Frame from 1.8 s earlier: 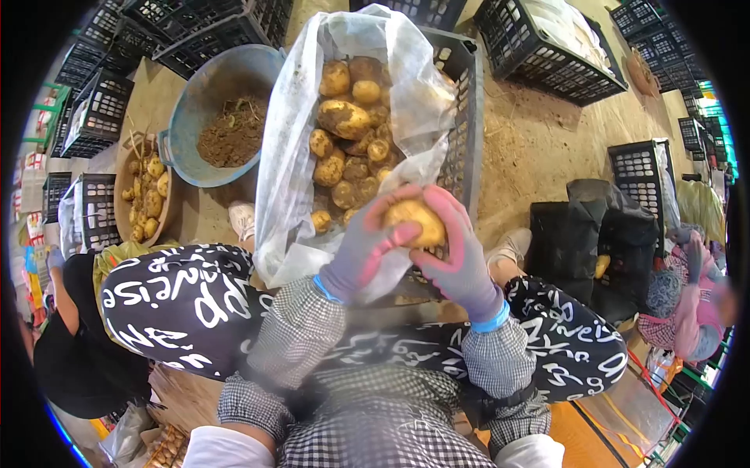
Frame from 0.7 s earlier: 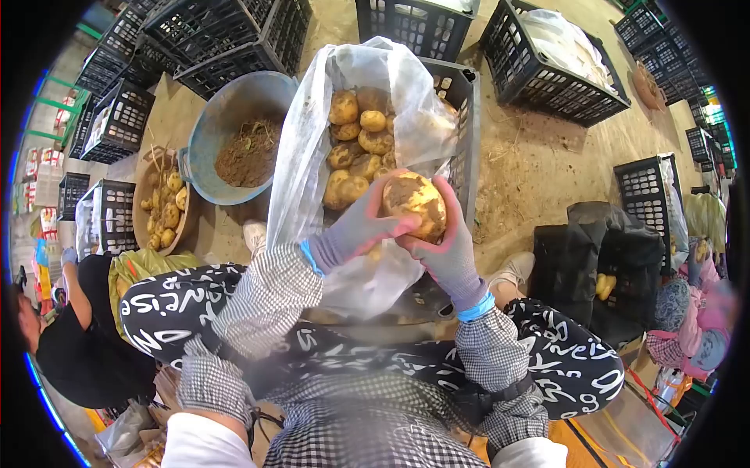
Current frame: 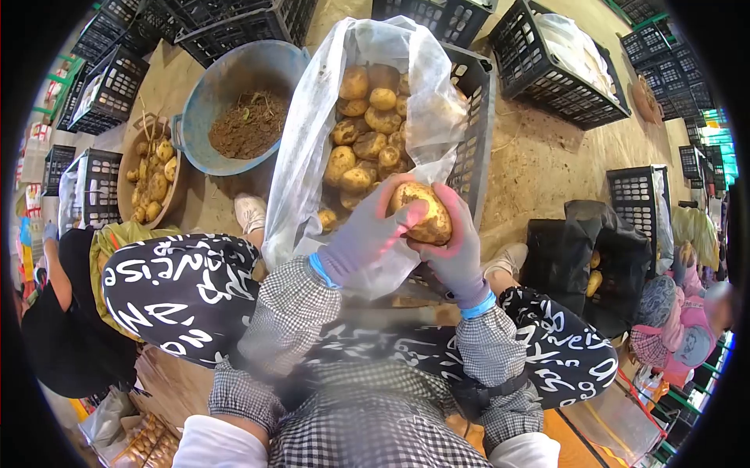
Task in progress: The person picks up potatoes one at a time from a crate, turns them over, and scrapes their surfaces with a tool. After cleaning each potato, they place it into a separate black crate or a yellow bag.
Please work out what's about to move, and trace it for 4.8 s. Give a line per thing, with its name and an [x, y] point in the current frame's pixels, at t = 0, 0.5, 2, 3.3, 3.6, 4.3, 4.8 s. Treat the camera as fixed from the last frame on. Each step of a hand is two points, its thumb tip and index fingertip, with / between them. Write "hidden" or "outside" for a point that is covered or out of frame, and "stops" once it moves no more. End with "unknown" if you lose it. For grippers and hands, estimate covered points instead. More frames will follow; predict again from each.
large mud-patched potato: [421, 213] [448, 207] [402, 224] [412, 223] [408, 222] [419, 231] [425, 225]
left hand: [416, 201]/[414, 183] [419, 209]/[424, 172] [397, 219]/[396, 206] [390, 199]/[399, 189] [392, 200]/[402, 185] [395, 203]/[403, 205] [423, 228]/[412, 195]
right hand: [417, 242]/[443, 183] [426, 237]/[469, 180] [396, 246]/[417, 194] [451, 202]/[436, 200] [450, 209]/[442, 200] [429, 220]/[435, 188] [474, 205]/[456, 185]

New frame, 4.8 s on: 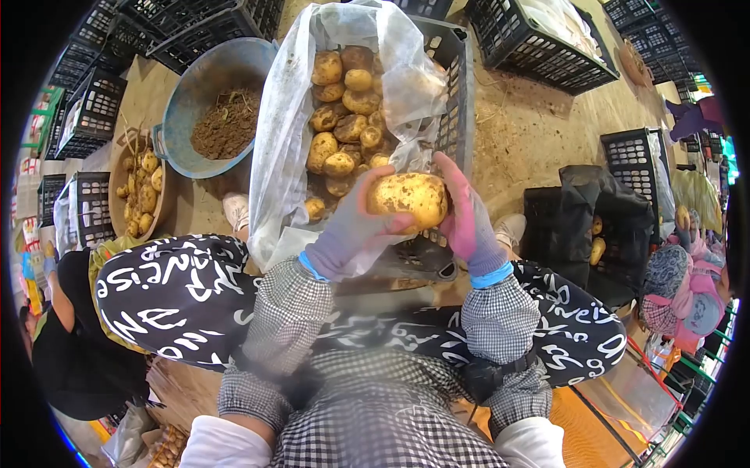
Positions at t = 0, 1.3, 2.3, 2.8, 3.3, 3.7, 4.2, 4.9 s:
large mud-patched potato: [407, 201] [615, 226] [544, 155] hidden hidden hidden hidden hidden
long speckled yellow potato: [322, 151] [322, 151] [322, 151] hidden hidden hidden hidden [399, 183]
left hand: [405, 205]/[391, 172] [340, 64]/[331, 51] [346, 94]/[345, 71] [324, 171]/[329, 137] [322, 168]/[337, 140] [317, 172]/[322, 142] [329, 177]/[328, 144] [416, 191]/[403, 133]
right hand: [457, 175]/[438, 157] [613, 220]/[618, 220] [565, 173]/[553, 142] unknown

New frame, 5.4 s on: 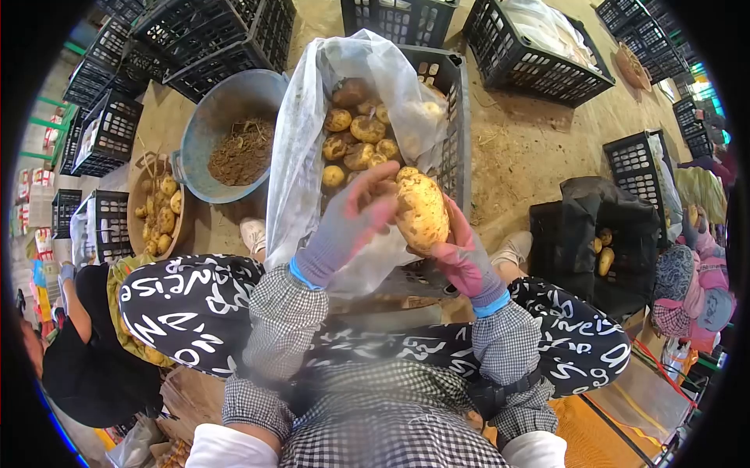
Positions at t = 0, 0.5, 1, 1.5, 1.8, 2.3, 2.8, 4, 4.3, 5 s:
long speckled yellow potato: [421, 211] [408, 220] [422, 229] [420, 220] [417, 210] [409, 214] [418, 227] [408, 226] [411, 235] [613, 246]
left hand: [395, 194]/[397, 175] [398, 208]/[397, 191] [412, 237]/[407, 206] [420, 248]/[407, 199] [398, 221]/[397, 183] [393, 225]/[391, 186] [412, 243]/[406, 194] [391, 212]/[396, 201] [401, 225]/[399, 207] [353, 165]/[353, 143]
right hand: [439, 248]/[431, 191] [407, 248]/[421, 191] [455, 203]/[451, 190] [455, 201]/[449, 185] [437, 215]/[442, 183] [420, 232]/[430, 185] [444, 209]/[435, 198] [445, 210]/[427, 209] [432, 226]/[441, 205] [626, 248]/[619, 234]

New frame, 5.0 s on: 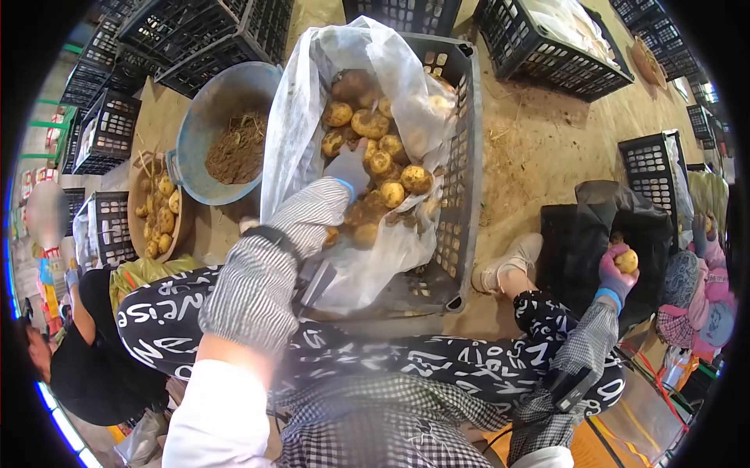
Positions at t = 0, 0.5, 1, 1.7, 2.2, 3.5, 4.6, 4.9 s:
rough dirt-streaked potato: [364, 152] [361, 149] [358, 145] [134, 214] hidden hidden hidden hidden
round mud-spotted potato: hidden hidden hidden hidden hidden [410, 241] [571, 227] hidden
small oval mud-spotted potato: [415, 179] [415, 179] [415, 179] [415, 179] [415, 179] [415, 179] [415, 179] [412, 196]
left hand: [354, 166]/[354, 141] [363, 160]/[359, 144] [350, 160]/[349, 140] [127, 208]/[114, 204] [189, 129]/[180, 99] [409, 268]/[401, 205] [418, 215]/[418, 190] [422, 182]/[421, 166]
right hand: [638, 261]/[632, 245] [573, 215]/[565, 200] [442, 221]/[473, 187] [352, 236]/[348, 229] [362, 240]/[356, 225] [414, 279]/[431, 206] [579, 226]/[565, 209] [618, 258]/[617, 237]

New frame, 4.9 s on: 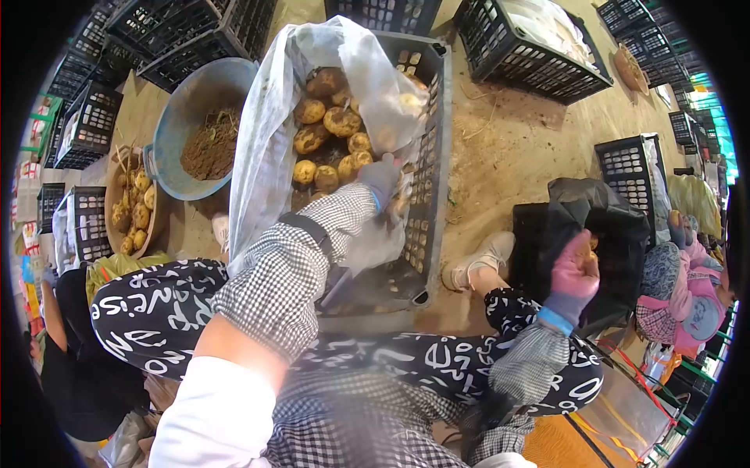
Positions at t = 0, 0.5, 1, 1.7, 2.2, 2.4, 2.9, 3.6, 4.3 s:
small oval mud-spotted potato: [379, 194] [376, 227] [389, 227] [388, 215] [395, 228] [381, 223] [388, 226] [390, 230] [405, 222]
left hand: [394, 181]/[393, 166] [367, 205]/[370, 195] [362, 231]/[369, 202] [363, 237]/[367, 202] [376, 256]/[371, 209] [369, 250]/[361, 201] [354, 221]/[359, 201] [374, 256]/[371, 200] [369, 250]/[375, 206]
right hand: [592, 258]/[590, 237] [365, 258]/[387, 196] [365, 266]/[380, 200] [381, 241]/[393, 195] [405, 223]/[406, 198] [384, 241]/[387, 201] [392, 245]/[388, 205] [379, 255]/[385, 204] [344, 246]/[359, 208]

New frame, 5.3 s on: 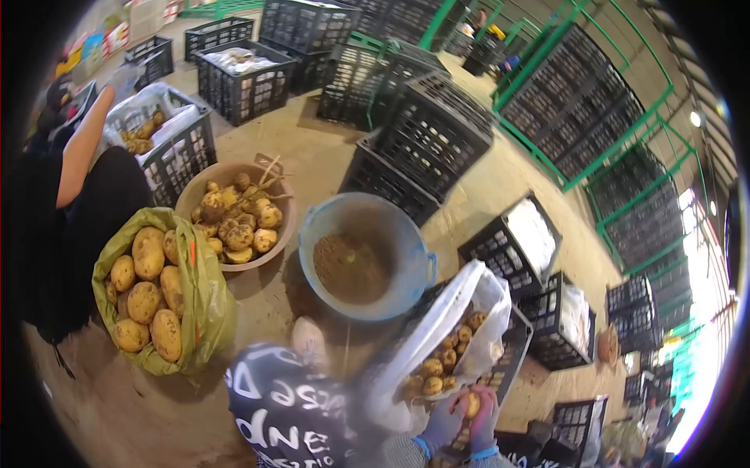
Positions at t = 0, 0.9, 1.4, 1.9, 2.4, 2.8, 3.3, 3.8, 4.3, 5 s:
small oval mud-spotted potato: [470, 405] [497, 419] [475, 401] [463, 389] [496, 395] [485, 389] [498, 399] [502, 422] [505, 437] hidden
small scraper blade with green string: hidden hidden hidden [472, 407] [488, 404] [503, 400] [525, 393] [513, 416] [532, 420] [553, 424]
left hand: [471, 404]/[469, 393] [503, 427]/[498, 406] [475, 399]/[476, 391] [464, 383]/[463, 381] [503, 407]/[493, 381] [491, 401]/[482, 376] [503, 413]/[498, 385] [505, 434]/[504, 408] [515, 434]/[519, 419] [460, 334]/[453, 326]
right hand: [484, 396]/[478, 390] [509, 421]/[498, 416] [495, 414]/[497, 410] [488, 424]/[489, 421] [493, 406]/[492, 399] [472, 408]/[474, 406] [522, 403]/[522, 399] [505, 429]/[510, 417] [521, 429]/[508, 423] [546, 435]/[546, 426]

